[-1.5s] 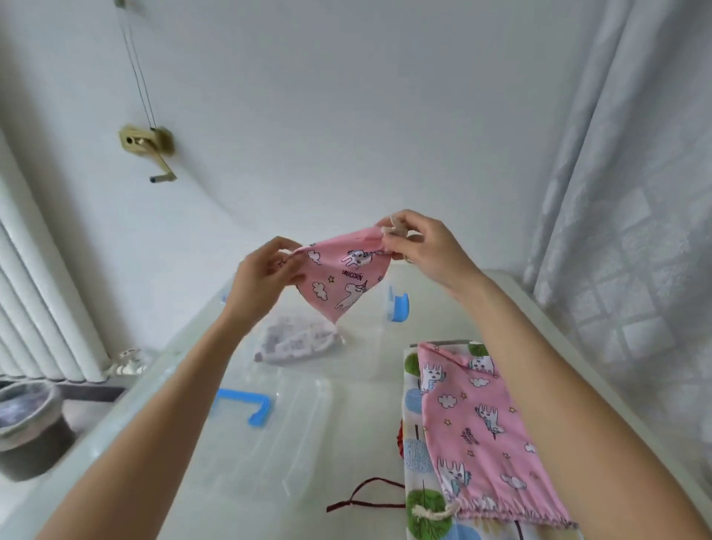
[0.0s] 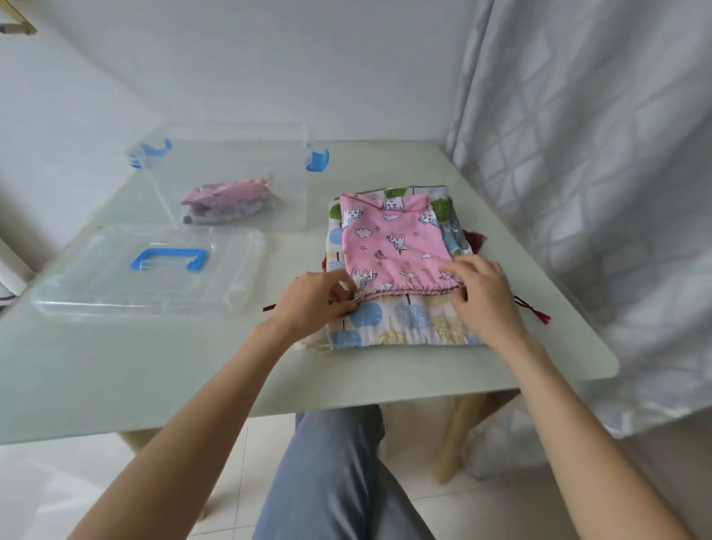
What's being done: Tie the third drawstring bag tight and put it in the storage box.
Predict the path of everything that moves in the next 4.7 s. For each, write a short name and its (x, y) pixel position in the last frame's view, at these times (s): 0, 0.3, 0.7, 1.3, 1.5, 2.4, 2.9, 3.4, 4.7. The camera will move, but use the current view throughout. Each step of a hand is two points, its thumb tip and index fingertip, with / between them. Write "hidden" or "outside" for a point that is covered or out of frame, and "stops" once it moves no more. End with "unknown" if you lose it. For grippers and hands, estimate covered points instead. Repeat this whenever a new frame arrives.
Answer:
larger pink unicorn-print drawstring bag: (393, 245) (398, 242) (392, 223) (387, 232) (387, 233) (385, 217) (388, 213) (382, 234) (385, 225)
left hand: (354, 305)/(352, 290) (333, 268)/(334, 268) (306, 222)/(324, 228) (339, 247)/(328, 260) (360, 286)/(351, 280) (329, 219)/(331, 206) (360, 199)/(360, 195) (372, 193)/(372, 182) (337, 216)/(343, 222)
right hand: (461, 290)/(443, 267) (455, 291)/(456, 281) (448, 228)/(437, 235) (434, 243)/(434, 258) (398, 283)/(403, 276) (352, 237)/(358, 239) (340, 234)/(338, 241) (371, 212)/(371, 222) (401, 217)/(394, 210)

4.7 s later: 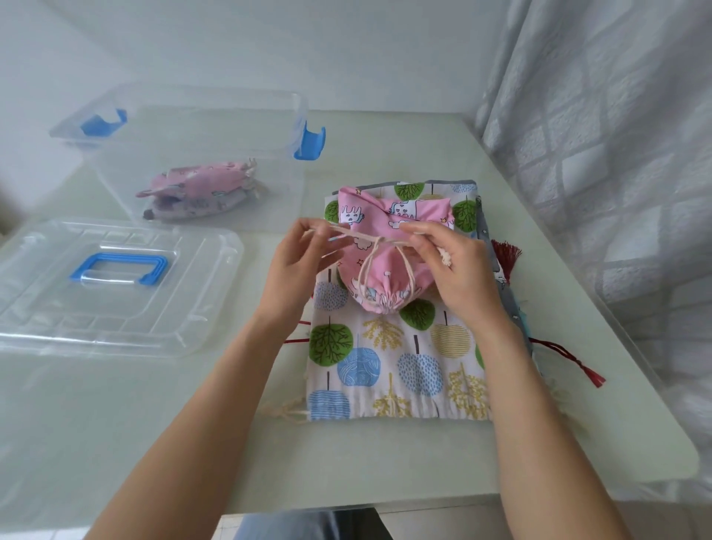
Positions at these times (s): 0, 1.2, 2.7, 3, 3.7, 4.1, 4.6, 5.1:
larger pink unicorn-print drawstring bag: (389, 243) (389, 263) (382, 254) (380, 256) (385, 250) stops
left hand: (327, 226)/(333, 236) (336, 327)/(344, 307) (353, 332)/(338, 339) (346, 350)/(346, 349) (366, 322)/(387, 282) (375, 310)/(372, 295) (381, 335)/(371, 302) (380, 311)/(379, 305)
right hand: (413, 233)/(403, 221) (430, 330)/(426, 315) (384, 294)/(370, 283) (381, 301)/(372, 296) (379, 307)/(369, 308) (380, 298)/(378, 314) (385, 298)/(371, 302) (394, 304)/(394, 293)

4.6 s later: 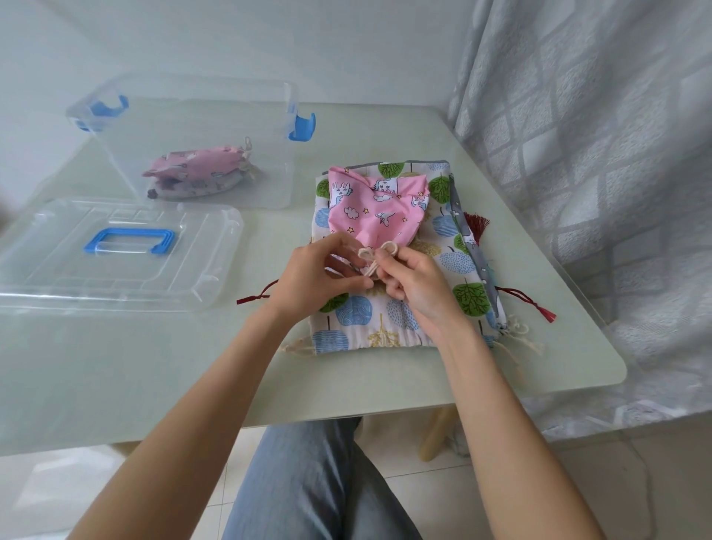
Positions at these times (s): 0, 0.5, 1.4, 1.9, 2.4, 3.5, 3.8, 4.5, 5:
larger pink unicorn-print drawstring bag: (378, 210) (379, 209) (380, 209) (380, 208) (379, 218) (375, 228) (377, 228) (388, 220) (265, 159)
left hand: (372, 283)/(363, 257) (371, 262)/(370, 258) (376, 270)/(382, 264) (375, 249)/(375, 264) (345, 235)/(366, 243) (343, 268)/(337, 271) (329, 228)/(339, 212) (364, 183)/(350, 187) (211, 97)/(222, 104)
right hand: (375, 252)/(364, 255) (382, 256)/(383, 246) (383, 256)/(381, 254) (382, 262)/(377, 257) (374, 242)/(380, 234) (414, 284)/(422, 288) (387, 294)/(389, 245) (424, 222)/(442, 228) (322, 138)/(320, 128)

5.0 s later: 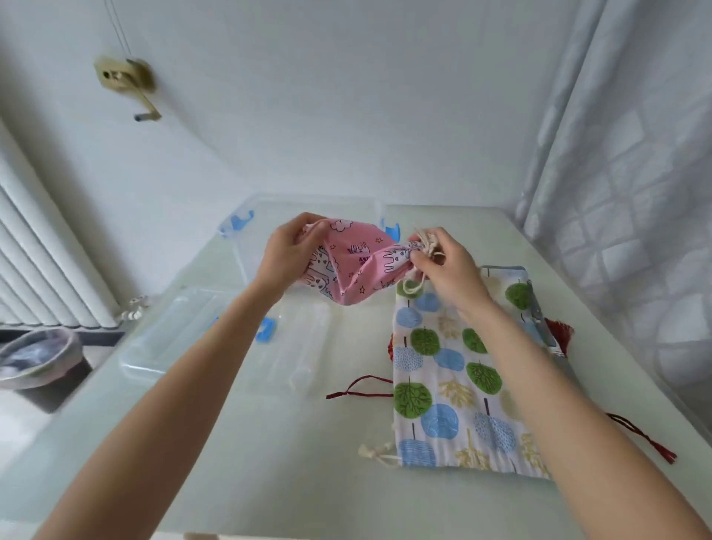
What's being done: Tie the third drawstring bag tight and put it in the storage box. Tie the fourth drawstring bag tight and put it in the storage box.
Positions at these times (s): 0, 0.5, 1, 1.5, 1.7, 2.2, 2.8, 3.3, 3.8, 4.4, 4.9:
larger pink unicorn-print drawstring bag: (354, 261) (298, 202) (296, 249) stops
white tree-print drawstring bag: (465, 356) (465, 356) (465, 356) (465, 356) (465, 356) (469, 349) (463, 331) (461, 331) (458, 327) (459, 318) (451, 329)
left hand: (326, 221)/(332, 225) (272, 186)/(272, 186) (331, 233)/(331, 229) (433, 468)/(425, 397) (397, 454)/(394, 420) (374, 465)/(376, 458) (307, 348)/(319, 357) (324, 339)/(319, 357) (401, 414)/(397, 388) (382, 360)/(381, 367) (372, 315)/(389, 307)
right hand: (411, 252)/(409, 244) (341, 192)/(329, 185) (387, 240)/(370, 225) (516, 451)/(506, 427) (575, 473)/(558, 428) (586, 477)/(595, 451) (609, 407)/(602, 440) (607, 367)/(605, 396) (478, 415)/(486, 400) (502, 380)/(517, 397) (477, 288)/(462, 291)

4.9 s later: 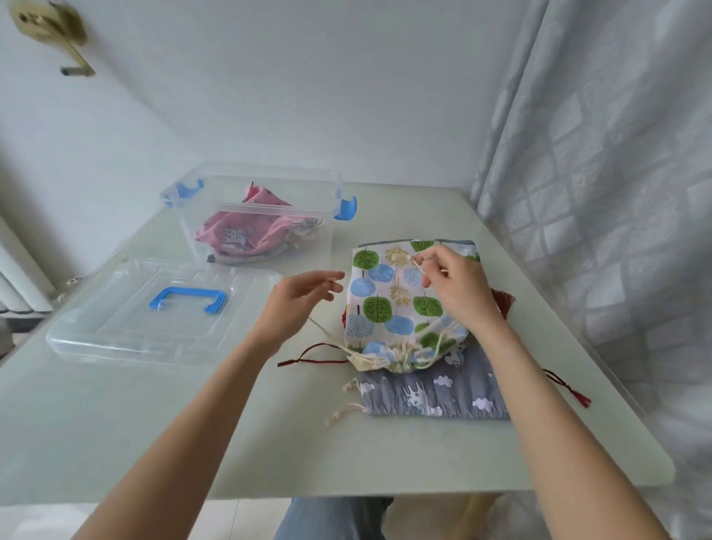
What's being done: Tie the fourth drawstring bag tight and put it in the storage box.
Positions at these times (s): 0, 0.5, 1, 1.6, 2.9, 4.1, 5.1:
left hand: (327, 284)/(343, 275) (361, 263)/(366, 259) (367, 257)/(379, 252) (390, 301)/(381, 277) (335, 253)/(347, 260) (381, 367)/(369, 359) (377, 374)/(367, 378)
right hand: (428, 257)/(414, 260) (378, 284)/(373, 282) (377, 269)/(371, 274) (394, 261)/(386, 273) (438, 249)/(414, 255) (442, 362)/(444, 396) (435, 363)/(442, 383)

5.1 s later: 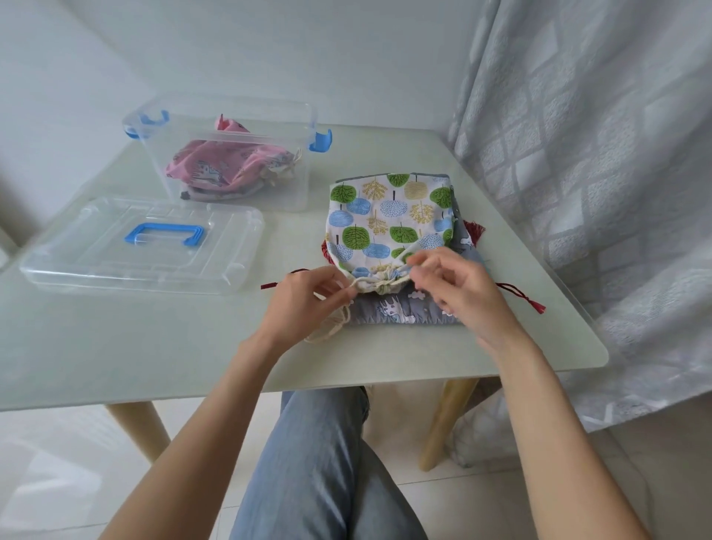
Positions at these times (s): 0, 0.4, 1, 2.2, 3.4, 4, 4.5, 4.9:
left hand: (357, 290)/(347, 295) (336, 293)/(335, 309) (367, 274)/(382, 248) (386, 291)/(379, 262) (369, 264)/(380, 270) (372, 262)/(372, 259) (354, 266)/(364, 265) (348, 260)/(342, 266)
right hand: (409, 271)/(415, 288) (377, 248)/(355, 245) (374, 272)/(369, 281) (384, 262)/(377, 273) (387, 265)/(387, 265) (389, 267)/(396, 264) (420, 273)/(426, 278) (433, 280)/(439, 289)

